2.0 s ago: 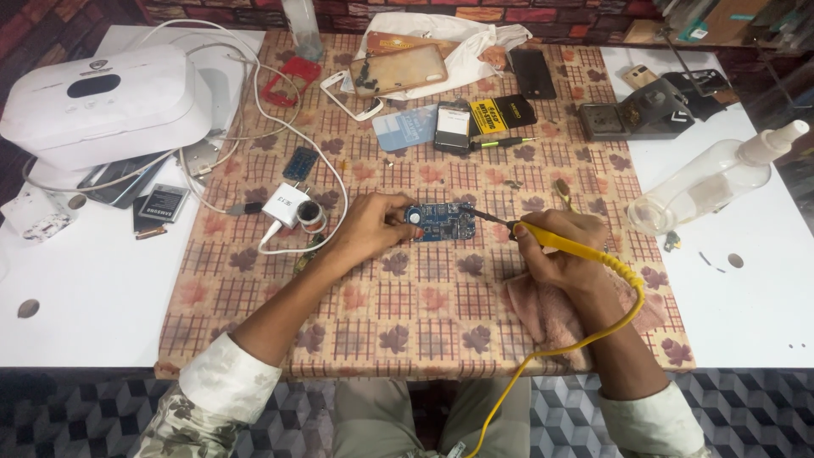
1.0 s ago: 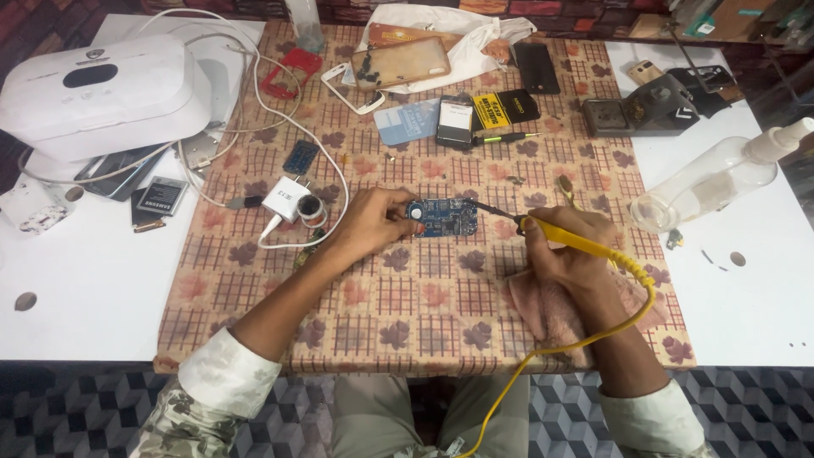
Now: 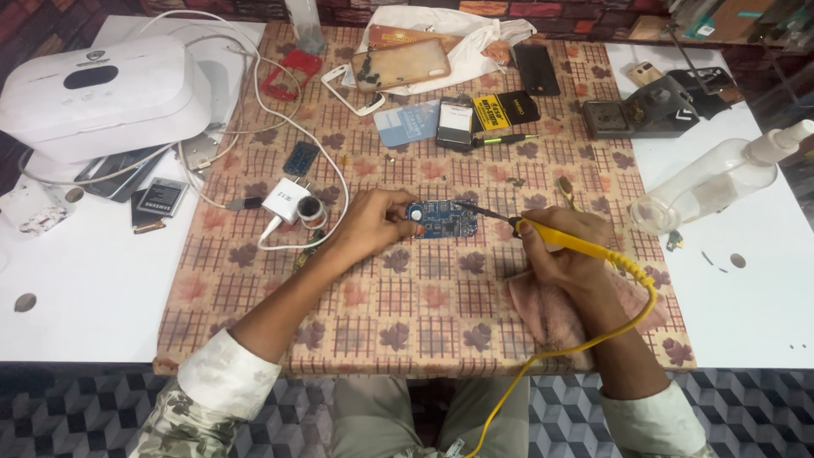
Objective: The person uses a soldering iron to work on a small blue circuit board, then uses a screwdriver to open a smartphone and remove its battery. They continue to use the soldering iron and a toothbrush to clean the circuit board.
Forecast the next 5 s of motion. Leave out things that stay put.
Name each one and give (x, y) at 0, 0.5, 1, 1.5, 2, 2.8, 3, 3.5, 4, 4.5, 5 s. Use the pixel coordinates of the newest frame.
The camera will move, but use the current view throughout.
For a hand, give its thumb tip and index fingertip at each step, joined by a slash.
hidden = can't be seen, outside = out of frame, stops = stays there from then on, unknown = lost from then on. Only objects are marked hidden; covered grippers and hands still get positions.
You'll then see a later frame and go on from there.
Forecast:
yellow soldering iron: (549, 235) (545, 238) (548, 236) (550, 237) (552, 236) (556, 238) (553, 237) (559, 238) (567, 240) (560, 239) (551, 239)
right hand: (521, 219)/(525, 215) (520, 226)/(522, 220) (522, 222)/(523, 218) (525, 224)/(523, 217) (531, 224)/(529, 219) (534, 224)/(529, 219) (528, 223)/(525, 217) (538, 224)/(533, 219) (544, 223)/(541, 221) (537, 223)/(535, 220) (524, 226)/(525, 218)

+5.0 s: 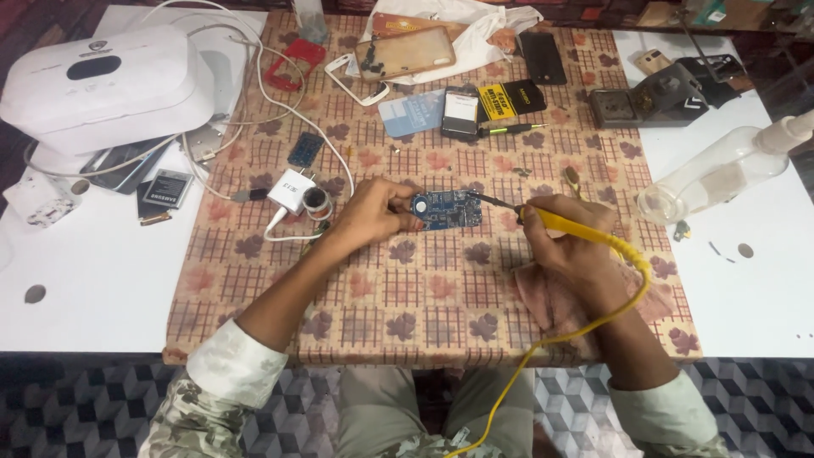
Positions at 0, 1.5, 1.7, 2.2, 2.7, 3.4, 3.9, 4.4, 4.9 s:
yellow soldering iron: (555, 223) (559, 241) (557, 241) (553, 246) (553, 244) (553, 246) (549, 249) (547, 247) (542, 248)
right hand: (527, 210)/(529, 202) (538, 219)/(533, 219) (534, 222)/(533, 222) (533, 224)/(532, 224) (531, 222)/(530, 220) (534, 225)/(532, 223) (524, 231)/(524, 230) (524, 231)/(523, 227) (518, 236)/(518, 229)

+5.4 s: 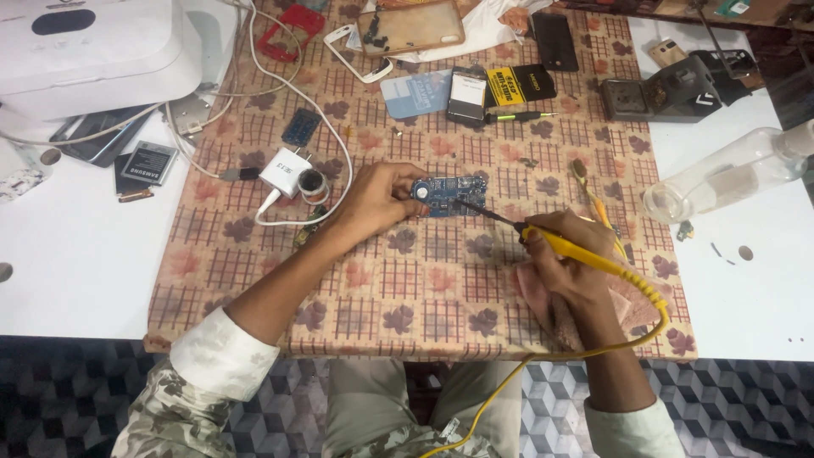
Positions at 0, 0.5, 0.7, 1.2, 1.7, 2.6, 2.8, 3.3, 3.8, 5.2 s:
yellow soldering iron: (555, 242) (558, 241) (564, 240) (551, 243) (558, 242) (553, 240) (553, 242) (561, 241) (560, 241) (607, 212)
right hand: (533, 228)/(530, 222) (535, 227)/(531, 220) (542, 225)/(533, 221) (531, 234)/(525, 224) (537, 229)/(530, 220) (535, 225)/(527, 220) (530, 229)/(524, 223) (537, 228)/(527, 221) (539, 229)/(530, 222) (592, 186)/(568, 189)

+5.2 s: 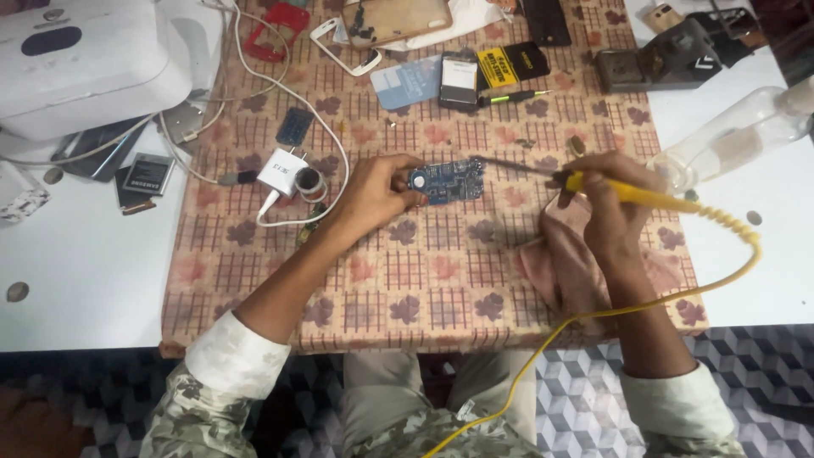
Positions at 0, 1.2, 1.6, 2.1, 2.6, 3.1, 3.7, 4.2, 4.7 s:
small blue circuit board: (446, 181) hidden (394, 101) hidden hidden hidden hidden hidden hidden
yellow soldering iron: (608, 188) (626, 89) (618, 103) (613, 101) (592, 110) (589, 110) (602, 116) (619, 107) (645, 87)
smartphone with white battery: (459, 80) (459, 80) (459, 80) (459, 80) (459, 80) (459, 80) (459, 80) (467, 63) (462, 127)
light blue card: (407, 83) (407, 83) (407, 83) (407, 83) (407, 83) (407, 83) (407, 83) (407, 83) (456, 85)
left hand: (421, 202)/(423, 166) (450, 228)/(449, 233) (451, 161)/(459, 149) (409, 182)/(417, 172) (416, 181)/(422, 178) (420, 178)/(415, 195) (411, 177)/(419, 157) (475, 88)/(437, 66) (456, 130)/(451, 103)
right hand: (591, 163)/(567, 167) (607, 95)/(609, 74) (601, 100)/(596, 92) (597, 98)/(591, 88) (577, 108)/(568, 103) (574, 108)/(566, 104) (591, 110)/(577, 115) (598, 123)/(593, 103) (631, 94)/(635, 76)

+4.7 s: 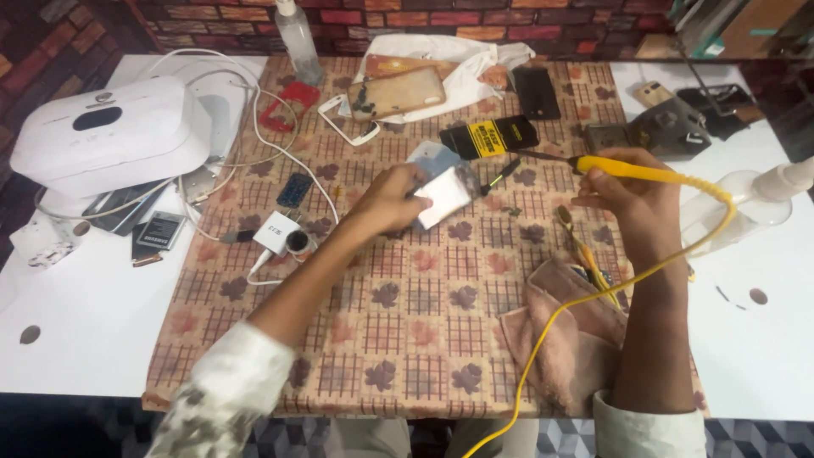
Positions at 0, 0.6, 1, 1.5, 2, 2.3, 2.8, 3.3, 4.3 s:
yellow soldering iron: (608, 167) (581, 212) (510, 214) (475, 212) (475, 212) (467, 213) (546, 237) (535, 217) hidden
smartphone with white battery: (441, 197) (416, 250) (381, 207) (400, 248) (399, 249) (401, 245) (404, 237) (395, 237) (404, 241)
green and black screwdriver: (501, 176) (501, 176) (501, 176) (517, 190) (487, 196) (471, 199) (551, 230) (449, 208) (472, 190)
light blue card: (434, 160) (407, 184) (414, 158) stops
left hand: (435, 200)/(431, 175) (398, 249)/(407, 232) (364, 206)/(369, 192) (392, 239)/(398, 223) (400, 262)/(397, 230) (392, 282)/(402, 228) (406, 273)/(400, 214) (388, 277)/(392, 218) (393, 253)/(395, 240)
right hand: (595, 173)/(598, 156) (577, 240)/(554, 196) (500, 223)/(487, 182) (552, 212)/(516, 186) (568, 162)/(563, 159) (461, 213)/(488, 218) (545, 247)/(558, 243) (478, 183)/(455, 191) (489, 189)/(491, 180)

